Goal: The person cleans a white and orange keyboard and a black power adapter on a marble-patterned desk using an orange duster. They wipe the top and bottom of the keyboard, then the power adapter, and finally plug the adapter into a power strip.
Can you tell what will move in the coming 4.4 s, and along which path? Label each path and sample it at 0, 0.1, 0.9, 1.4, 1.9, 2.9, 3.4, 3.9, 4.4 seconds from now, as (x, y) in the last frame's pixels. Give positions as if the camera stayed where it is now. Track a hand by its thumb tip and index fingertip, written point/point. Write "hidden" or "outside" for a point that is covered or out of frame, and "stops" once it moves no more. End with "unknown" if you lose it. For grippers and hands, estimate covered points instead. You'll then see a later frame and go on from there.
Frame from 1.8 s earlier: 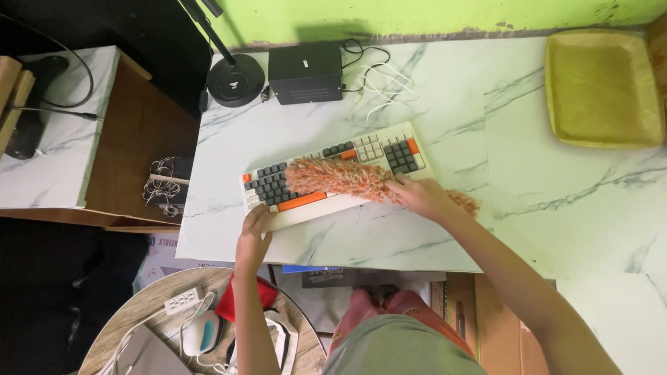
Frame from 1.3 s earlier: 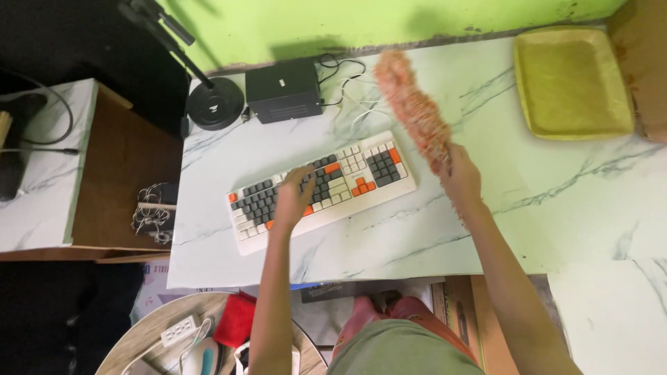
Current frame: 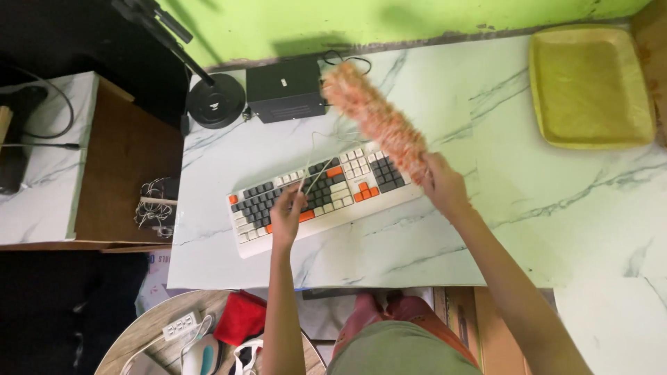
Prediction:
orange fluffy duster: (398, 140) (369, 182) (363, 198) (378, 168) (354, 170) (354, 169) (388, 164) (394, 166) (417, 153)
white keyboard cable: (316, 175) (308, 191) (327, 171) (305, 191) (307, 196) (290, 192) (289, 198) (309, 186) (316, 190)
left hand: (301, 195)/(299, 186) (302, 199)/(302, 193) (297, 197)/(276, 176) (286, 197)/(260, 180) (286, 197)/(289, 195) (267, 219)/(275, 236) (263, 225)/(244, 224) (316, 167)/(317, 165) (317, 171)/(314, 167)
right hand: (424, 169)/(426, 153) (406, 189)/(400, 173) (392, 209)/(383, 191) (384, 185)/(381, 170) (375, 176)/(367, 161) (377, 175)/(369, 163) (399, 173)/(393, 157) (407, 182)/(404, 163) (428, 168)/(424, 153)

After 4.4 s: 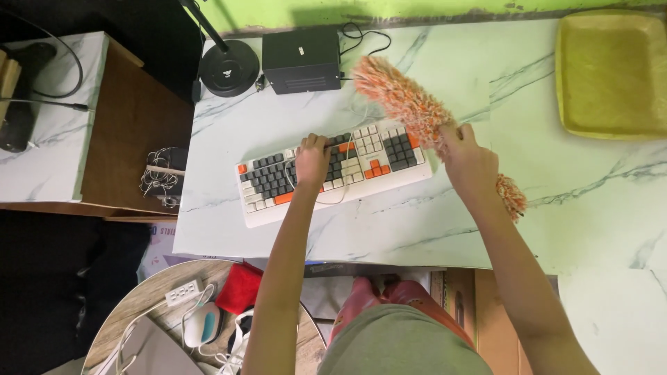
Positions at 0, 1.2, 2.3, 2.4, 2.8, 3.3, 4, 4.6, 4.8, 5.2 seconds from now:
orange fluffy duster: (436, 132) (416, 138) (400, 127) (402, 128) (394, 127) (381, 152) (400, 123) (370, 134) (366, 119) (409, 113)
white keyboard cable: (328, 167) (315, 161) (319, 147) (324, 143) (322, 135) (297, 146) (292, 149) (316, 159) (311, 159) (308, 164)
left hand: (330, 149)/(327, 144) (296, 175)/(302, 178) (326, 139)/(315, 134) (329, 131)/(314, 122) (323, 119)/(319, 119) (289, 125)/(294, 126) (279, 138)/(282, 139) (318, 153)/(321, 156) (311, 152)/(313, 157) (309, 155)/(308, 163)
right hand: (446, 148)/(443, 132) (424, 158)/(419, 144) (427, 155)/(429, 140) (429, 157)/(429, 139) (423, 161)/(423, 142) (403, 172)/(396, 155) (431, 162)/(431, 142) (395, 162)/(388, 149) (402, 160)/(403, 140) (423, 145)/(421, 123)

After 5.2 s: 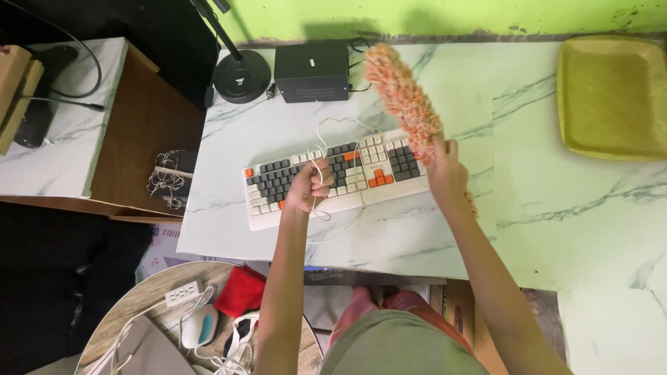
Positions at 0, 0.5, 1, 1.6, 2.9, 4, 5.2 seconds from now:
orange fluffy duster: (421, 125) (435, 138) (435, 138) (449, 138) (475, 158) stops
white keyboard cable: (319, 170) (341, 156) (344, 160) (339, 171) (327, 152) (326, 152) (334, 177)
left hand: (320, 161)/(319, 168) (329, 159)/(334, 165) (333, 165)/(337, 172) (330, 164)/(334, 156) (369, 142)/(369, 134) (326, 162)/(324, 170) (340, 183)/(337, 176)
right hand: (433, 156)/(432, 135) (356, 159)/(355, 147) (359, 132)/(360, 135) (439, 147)/(456, 119) (396, 166)/(391, 152) (363, 148)/(356, 145) (345, 192)/(335, 169)

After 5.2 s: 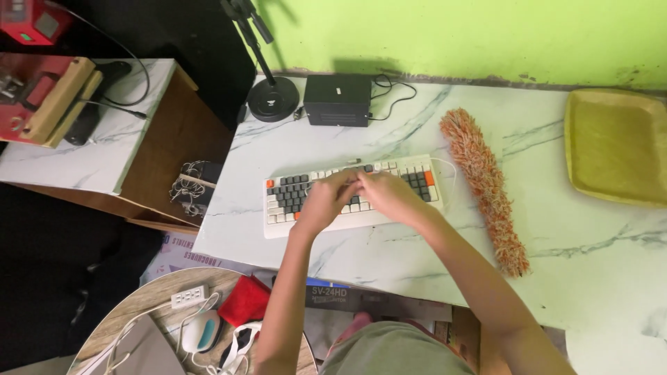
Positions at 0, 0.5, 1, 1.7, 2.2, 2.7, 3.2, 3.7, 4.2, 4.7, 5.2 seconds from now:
white keyboard cable: (352, 179) (374, 154) (354, 174) (354, 201) (328, 195) (354, 201) (334, 188) (319, 185) (341, 188) (288, 176) (318, 182)
left hand: (358, 183)/(355, 177) (326, 183)/(328, 187) (345, 197)/(351, 207) (348, 199)/(358, 198) (315, 177)/(316, 176) (346, 204)/(357, 216) (330, 188)/(341, 196) (306, 174)/(319, 177) (344, 188)/(346, 201) (279, 172)/(293, 171) (307, 183)/(318, 200)
right hand: (360, 195)/(352, 174) (409, 160)/(388, 125) (371, 158)/(369, 160) (363, 200)/(366, 196) (345, 205)/(345, 203) (357, 184)/(371, 179) (357, 206)/(366, 202) (339, 218)/(349, 216) (342, 180)/(349, 175) (322, 209)/(326, 207) (346, 160)/(350, 163)

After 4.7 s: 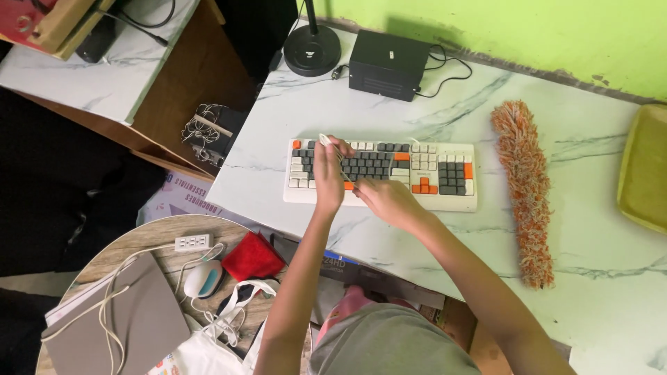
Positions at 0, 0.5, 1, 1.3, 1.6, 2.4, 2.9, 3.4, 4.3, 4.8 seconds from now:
white keyboard cable: (331, 149) (362, 162) (399, 174) (385, 144) (400, 127) (436, 127) (442, 119) (441, 139) (430, 138) (425, 139)
left hand: (325, 144)/(339, 145) (352, 162)/(359, 182) (394, 175)/(393, 190) (375, 126)/(388, 131) (408, 127)/(410, 127) (437, 119)/(444, 126) (442, 132)/(450, 122) (435, 141)/(427, 141) (433, 151)/(426, 147) (426, 143)/(428, 135)
right hand: (359, 191)/(363, 190) (397, 144)/(400, 147) (403, 163)/(409, 160) (403, 163)/(405, 163) (419, 166)/(416, 162) (444, 135)/(444, 122) (442, 142)/(446, 121) (445, 143)/(443, 133) (437, 146)/(433, 133) (435, 139)/(438, 137)

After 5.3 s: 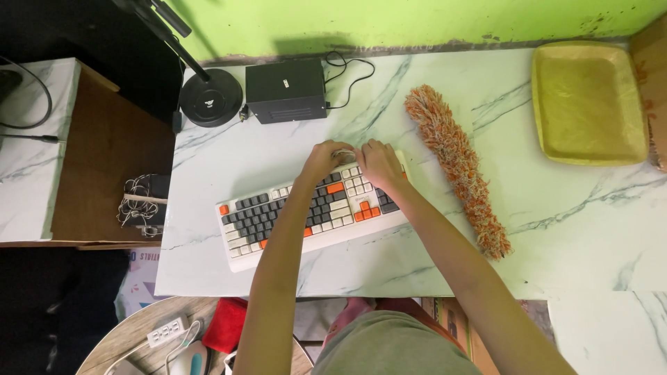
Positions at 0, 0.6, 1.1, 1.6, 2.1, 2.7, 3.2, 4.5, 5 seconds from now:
white and orange keyboard: (315, 210) (315, 210) (314, 213) (288, 207) (250, 177) (245, 166) (254, 163) stops
black box power adapter: (286, 92) (286, 92) (286, 92) (286, 92) (286, 92) (286, 92) (286, 92) (301, 80) (362, 74)
left hand: (346, 158)/(350, 146) (352, 179)/(345, 153) (351, 247)/(338, 205) (310, 241)/(305, 212) (253, 216)/(243, 195) (252, 205)/(240, 184) (271, 229)/(257, 211) (267, 71)/(262, 87) (327, 77)/(324, 92)
right hand: (356, 149)/(364, 155) (343, 161)/(347, 157) (331, 168)/(330, 164) (307, 181)/(306, 161) (270, 153)/(273, 136) (257, 151)/(253, 129) (271, 227)/(256, 206) (326, 78)/(341, 76) (405, 69)/(399, 66)

